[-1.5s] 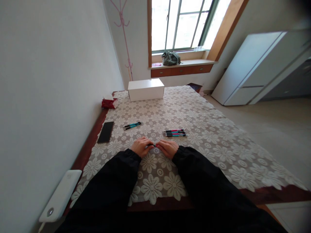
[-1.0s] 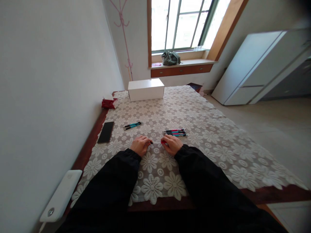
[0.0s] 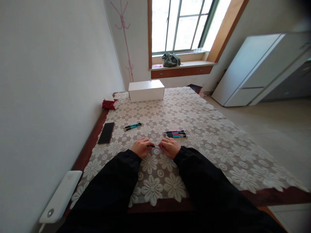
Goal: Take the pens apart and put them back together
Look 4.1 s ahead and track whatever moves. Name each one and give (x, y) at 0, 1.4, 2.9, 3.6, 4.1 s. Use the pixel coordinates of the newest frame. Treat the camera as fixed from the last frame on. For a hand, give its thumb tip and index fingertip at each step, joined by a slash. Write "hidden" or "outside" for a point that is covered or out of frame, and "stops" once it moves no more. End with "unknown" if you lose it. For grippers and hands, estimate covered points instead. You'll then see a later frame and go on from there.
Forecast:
red pen barrel: (161, 147) hidden (167, 143) stops
right hand: (159, 147)/(159, 148) (161, 148)/(161, 149) (165, 143)/(166, 143) (166, 144)/(165, 144) (165, 143)/(163, 144)

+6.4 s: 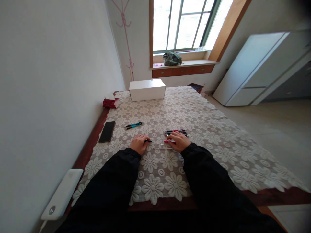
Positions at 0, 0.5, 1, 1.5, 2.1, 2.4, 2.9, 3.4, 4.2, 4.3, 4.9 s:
red pen barrel: (168, 141) (166, 143) (164, 143) (165, 142) (166, 142) (161, 145) (161, 146) (175, 135) (172, 137) (172, 137) (169, 139)
left hand: (147, 143)/(150, 142) (150, 146)/(152, 145) (154, 150)/(155, 147) (159, 148)/(157, 148) (157, 147)/(156, 148) (158, 148)/(157, 149) (157, 147)/(156, 147) (156, 151)/(157, 148) (156, 150)/(155, 149) (156, 149)/(155, 149) (153, 145)/(154, 145)
right hand: (168, 141)/(167, 141) (165, 145)/(164, 145) (162, 144)/(162, 145) (159, 147)/(159, 148) (165, 142)/(165, 142) (161, 146)/(159, 146) (160, 146)/(159, 147) (176, 134)/(175, 129) (172, 133)/(173, 128) (171, 134)/(171, 131) (170, 136)/(169, 134)

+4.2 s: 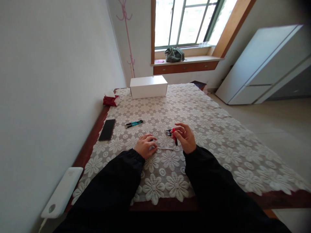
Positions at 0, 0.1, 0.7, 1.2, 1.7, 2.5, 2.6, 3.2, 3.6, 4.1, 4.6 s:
red pen barrel: (174, 137) (174, 136) (172, 138) (167, 142) (167, 144) (170, 138) (169, 138) (165, 142) stops
thin white pen refill: (165, 148) (165, 148) (162, 142) (160, 142) (160, 141) (159, 137) (159, 137) (159, 141) (159, 143) stops
left hand: (157, 149)/(156, 148) (157, 148)/(156, 148) (154, 144)/(155, 144) (153, 143)/(154, 143) (153, 142)/(154, 143) (150, 139)/(150, 139) (150, 139)/(150, 140) (156, 143)/(156, 142) (156, 143)/(154, 143) stops
right hand: (175, 132)/(176, 127) (174, 134)/(173, 130) (173, 136)/(171, 133) (167, 141)/(168, 139) (167, 141)/(168, 139) (168, 139)/(167, 138) (167, 140)/(166, 139) (164, 144)/(162, 144) stops

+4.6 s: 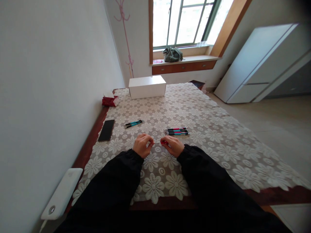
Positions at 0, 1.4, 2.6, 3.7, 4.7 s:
thin white pen refill: (157, 143) (146, 143) (156, 144) (156, 142) (157, 141)

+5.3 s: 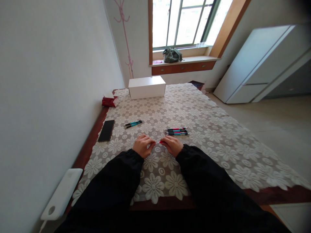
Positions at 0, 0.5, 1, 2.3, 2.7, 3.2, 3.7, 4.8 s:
left hand: (155, 144)/(155, 145) (155, 145)/(155, 145) (156, 145)/(155, 146) (149, 142)/(150, 142) (150, 142)/(150, 142) (154, 144)/(154, 144) (146, 140)/(150, 137) (148, 142)/(152, 140)

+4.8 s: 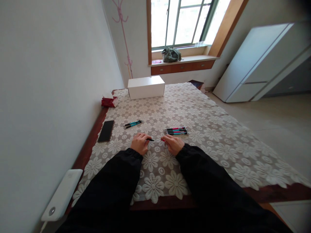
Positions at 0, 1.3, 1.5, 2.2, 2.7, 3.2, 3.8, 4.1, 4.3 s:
right hand: (166, 143)/(161, 142) (161, 144)/(159, 144) (160, 145)/(159, 142) (160, 145)/(159, 141) (160, 143)/(160, 143) stops

